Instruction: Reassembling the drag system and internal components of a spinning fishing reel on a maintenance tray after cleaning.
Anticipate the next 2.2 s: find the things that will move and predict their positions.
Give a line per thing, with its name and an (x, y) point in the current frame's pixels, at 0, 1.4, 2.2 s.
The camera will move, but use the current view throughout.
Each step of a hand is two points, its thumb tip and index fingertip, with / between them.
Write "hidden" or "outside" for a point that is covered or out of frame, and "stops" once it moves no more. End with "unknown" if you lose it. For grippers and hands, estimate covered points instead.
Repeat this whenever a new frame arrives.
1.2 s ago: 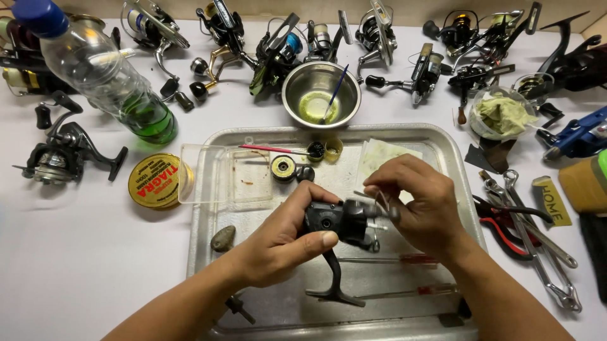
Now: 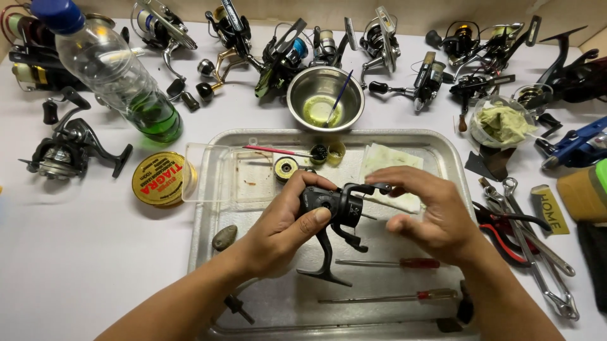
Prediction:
black spinning reel body with rotor: (332, 207) (351, 239) (337, 204)
left hand: (325, 213)/(333, 193) (349, 248)/(363, 224) (330, 205)/(342, 188)
right hand: (390, 224)/(369, 185) (367, 231)/(367, 239) (394, 216)/(382, 204)

